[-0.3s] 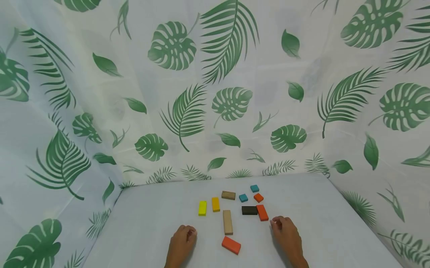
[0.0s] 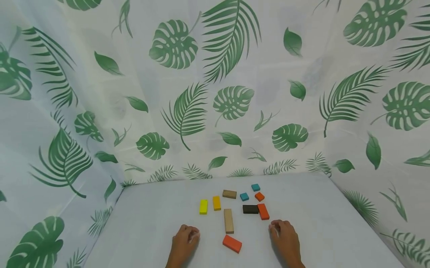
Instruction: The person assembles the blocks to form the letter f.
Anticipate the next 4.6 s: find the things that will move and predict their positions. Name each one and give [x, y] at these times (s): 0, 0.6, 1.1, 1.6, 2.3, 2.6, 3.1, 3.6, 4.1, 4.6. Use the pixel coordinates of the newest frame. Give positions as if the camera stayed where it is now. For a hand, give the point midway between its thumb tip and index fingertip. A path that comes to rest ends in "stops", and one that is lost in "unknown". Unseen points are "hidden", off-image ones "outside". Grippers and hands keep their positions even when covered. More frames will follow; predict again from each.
red-orange rectangular block: [232, 243] [232, 243] [232, 242] [233, 244] [233, 251] [233, 255] stops
left hand: [207, 232] [211, 235] [212, 236] [214, 239] [234, 248] [235, 250] [238, 254] [241, 257] [240, 257] [241, 260]
right hand: [278, 225] [255, 235] [241, 243] [240, 245] [239, 250] [240, 253] [242, 253] [245, 228] [238, 215] [236, 216]

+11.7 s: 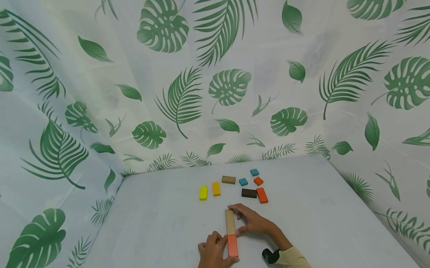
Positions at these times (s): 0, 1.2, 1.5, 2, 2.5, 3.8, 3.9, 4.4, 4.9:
dark brown block: [249, 193] [249, 193] [249, 193] [249, 193] [249, 193] [242, 199] [241, 199] [237, 197] [232, 199]
left hand: [240, 245] [234, 240] [229, 239] [222, 237] [212, 234] [209, 231] stops
right hand: [237, 218] [245, 205] [245, 205] [248, 205] [261, 201] [248, 199] [248, 198] [245, 195] [239, 196]

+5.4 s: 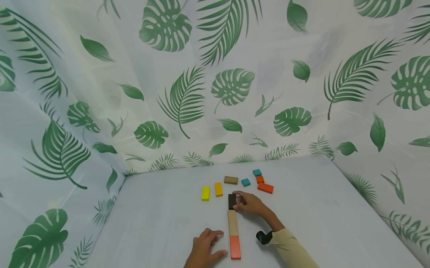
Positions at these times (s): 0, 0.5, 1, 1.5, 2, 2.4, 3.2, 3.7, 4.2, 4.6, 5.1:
red-orange rectangular block: [265, 188] [265, 188] [265, 188] [265, 188] [265, 188] [265, 188] [265, 188] [265, 188] [264, 187] [258, 190] [244, 197]
left hand: [233, 242] [243, 248] [243, 247] stops
right hand: [240, 199] [239, 200] [239, 201] [239, 201] [239, 201] [239, 201] [238, 201] [244, 194] [270, 185] [266, 190] [250, 198]

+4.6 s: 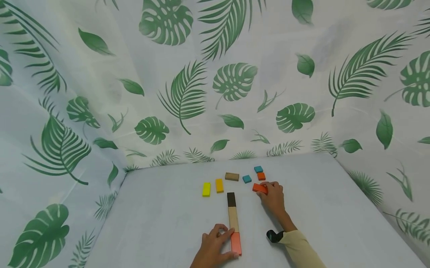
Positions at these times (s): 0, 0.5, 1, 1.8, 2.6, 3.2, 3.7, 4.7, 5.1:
red-orange rectangular block: [260, 189] [245, 195] stops
bright yellow block: [206, 189] [206, 189] [206, 189] [206, 189] [206, 189] [206, 189] [206, 189] [206, 189] [209, 197]
left hand: [246, 241] [245, 242] [245, 241] [245, 241] [245, 241] [245, 239] [244, 237] [214, 191] [214, 199]
right hand: [267, 188] [251, 195] [248, 195] [248, 196] [248, 195] [250, 192] [253, 191] [240, 212] [240, 212]

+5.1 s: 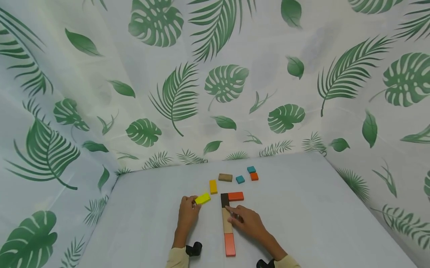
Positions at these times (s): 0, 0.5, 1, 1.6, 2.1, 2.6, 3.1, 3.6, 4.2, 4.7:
bright yellow block: [202, 199] [212, 197] stops
left hand: [207, 200] [215, 197] [216, 196] [216, 197] [216, 197] [214, 197] [212, 197] [212, 198] [212, 198] [228, 212]

